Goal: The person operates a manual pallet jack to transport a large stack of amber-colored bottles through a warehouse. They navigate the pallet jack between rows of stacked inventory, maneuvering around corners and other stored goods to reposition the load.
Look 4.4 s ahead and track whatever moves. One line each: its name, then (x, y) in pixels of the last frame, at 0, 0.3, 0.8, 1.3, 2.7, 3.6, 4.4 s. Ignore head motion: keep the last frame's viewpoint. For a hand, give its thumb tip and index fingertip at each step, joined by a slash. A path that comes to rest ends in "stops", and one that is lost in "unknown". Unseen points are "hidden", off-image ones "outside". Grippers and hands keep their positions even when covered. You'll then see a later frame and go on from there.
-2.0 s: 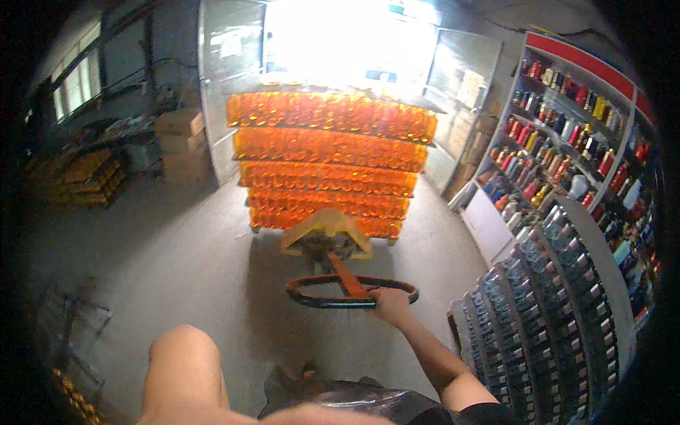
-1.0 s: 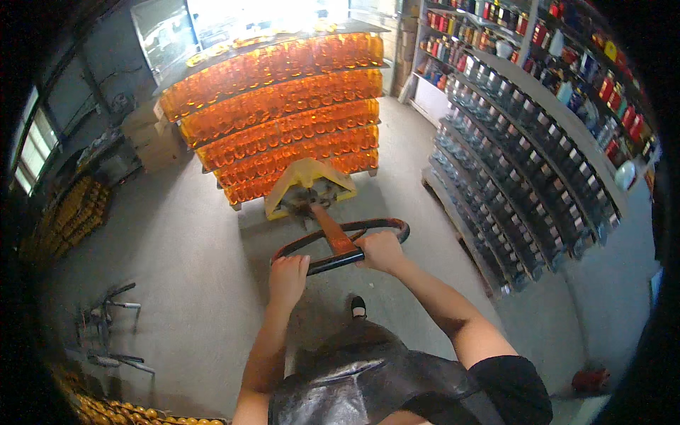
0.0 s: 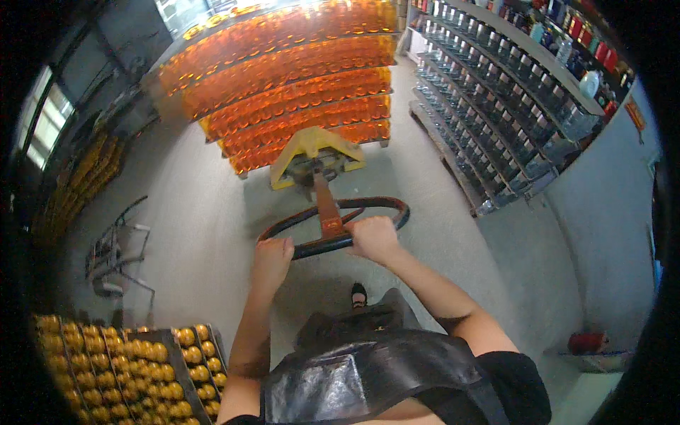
yellow manual pallet jack: (318, 170) (334, 232) (364, 355) outside hidden hidden hidden
pallet stacked with amber bottles: (294, 85) (303, 131) (336, 285) outside hidden hidden hidden
left hand: (290, 240)/(284, 252) (328, 307)/(320, 315) (335, 407)/(329, 408) outside unknown
right hand: (350, 250)/(356, 235) (390, 311)/(398, 296) (394, 404)/(404, 394) outside unknown

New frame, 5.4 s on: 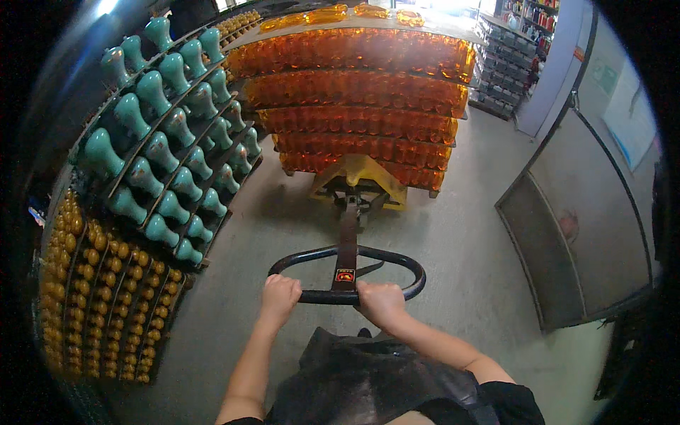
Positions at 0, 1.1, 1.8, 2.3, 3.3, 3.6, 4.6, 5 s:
yellow manual pallet jack: (353, 197) (337, 393) outside outside hidden hidden hidden hidden
pallet stacked with amber bottles: (358, 104) (347, 313) outside outside hidden hidden hidden hidden
left hand: (299, 283)/(294, 290) outside outside outside unknown
right hand: (361, 296)/(366, 295) outside outside outside unknown

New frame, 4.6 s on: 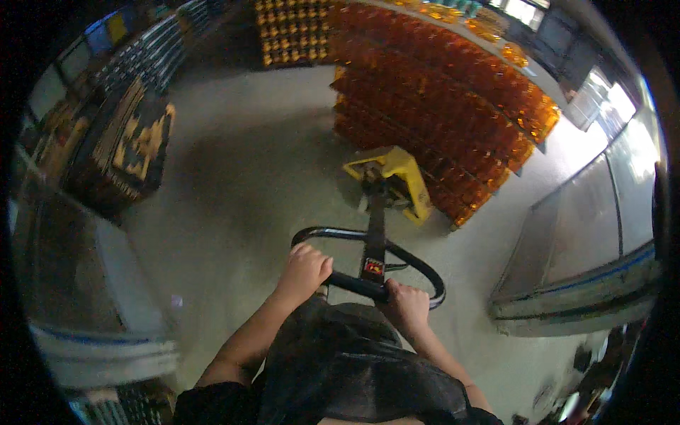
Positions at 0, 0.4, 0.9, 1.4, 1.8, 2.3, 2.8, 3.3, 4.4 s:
yellow manual pallet jack: (380, 188) (335, 197) (312, 179) (353, 190) (405, 225) (439, 236) (433, 209) (421, 168) (405, 134)
pallet stacked with amber bottles: (436, 106) (389, 116) (375, 94) (422, 101) (499, 111) (529, 125) (522, 86) (502, 52) (471, 23)
left hand: (333, 256)/(325, 261) (315, 254)/(308, 257) (305, 251)/(298, 253) (300, 254)/(290, 257) (280, 257)/(266, 261) (276, 253)/(260, 254) (276, 259)/(250, 265) (275, 261)/(248, 265) (250, 277)/(225, 280)
right hand: (382, 296)/(394, 290) (355, 294)/(370, 290) (351, 293)/(363, 286) (349, 305)/(365, 296) (341, 321)/(358, 311) (349, 331)/(365, 327) (349, 342)/(370, 334) (351, 347)/(372, 340) (347, 383)/(378, 375)

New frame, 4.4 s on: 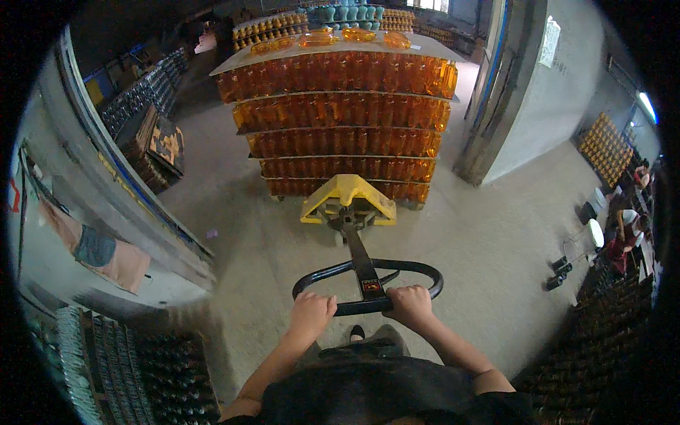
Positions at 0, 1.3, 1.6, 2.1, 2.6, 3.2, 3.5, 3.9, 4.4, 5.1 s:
yellow manual pallet jack: (347, 216) (293, 266) (288, 289) (297, 325) (356, 328) (390, 328) (354, 357) (318, 388) outside outside
pallet stacked with amber bottles: (342, 125) (285, 159) (273, 180) (272, 191) (379, 106) (436, 59) (406, 37) (363, 49) (303, 139) hidden
left hand: (335, 298)/(326, 307) (316, 311)/(309, 319) (318, 345)/(312, 347) (283, 401)/(281, 395) outside outside outside outside outside outside
right hand: (387, 310)/(395, 301) (374, 326)/(386, 313) (377, 359)/(389, 345) (358, 417)/(370, 403) outside outside outside outside outside outside

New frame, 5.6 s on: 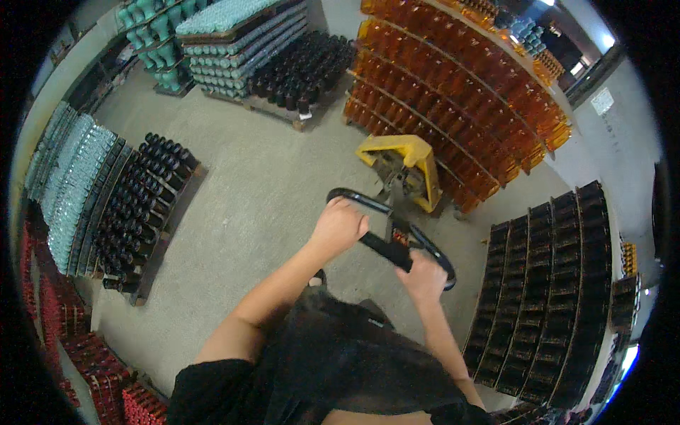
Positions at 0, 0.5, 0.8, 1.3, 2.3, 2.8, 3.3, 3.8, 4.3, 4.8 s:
yellow manual pallet jack: (399, 176) (376, 227) (354, 257) (345, 314) (344, 336) (280, 310) (249, 328) (240, 362) outside outside
pallet stacked with amber bottles: (448, 101) (447, 132) (432, 156) (456, 221) (446, 245) (337, 227) (279, 258) (261, 334) outside outside
left hand: (366, 219)/(354, 223) (294, 293)/(289, 293) (266, 330)/(259, 328) (244, 360)/(238, 356) (233, 371)/(229, 367) (232, 363)/(231, 356) (223, 379)/(223, 370) (220, 394)/(219, 387) outside/(209, 422) outside
right hand: (397, 271)/(411, 261) (335, 341)/(354, 336) (304, 373)/(323, 368) (284, 398)/(300, 396) (280, 406)/(293, 406) (274, 395)/(285, 397) (268, 408)/(275, 411) (266, 421)/(277, 424) outside outside

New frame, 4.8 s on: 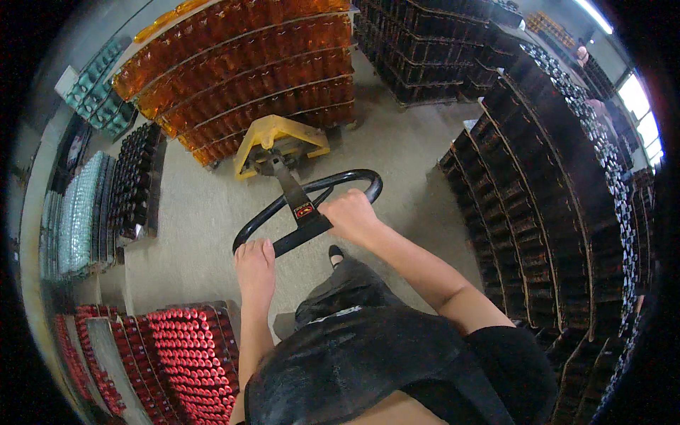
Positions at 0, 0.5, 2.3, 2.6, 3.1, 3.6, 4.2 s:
yellow manual pallet jack: (275, 157) (299, 201) (418, 398) (420, 417) outside outside outside
pallet stacked with amber bottles: (250, 76) (261, 103) (416, 389) (422, 419) outside outside outside
left hand: (268, 242)/(266, 246) (306, 296)/(303, 296) (436, 420)/(426, 419) outside outside outside outside
right hand: (331, 228)/(332, 217) (370, 271)/(370, 261) (473, 385)/(473, 381) (487, 389)/(488, 387) (496, 413)/(498, 413) outside outside

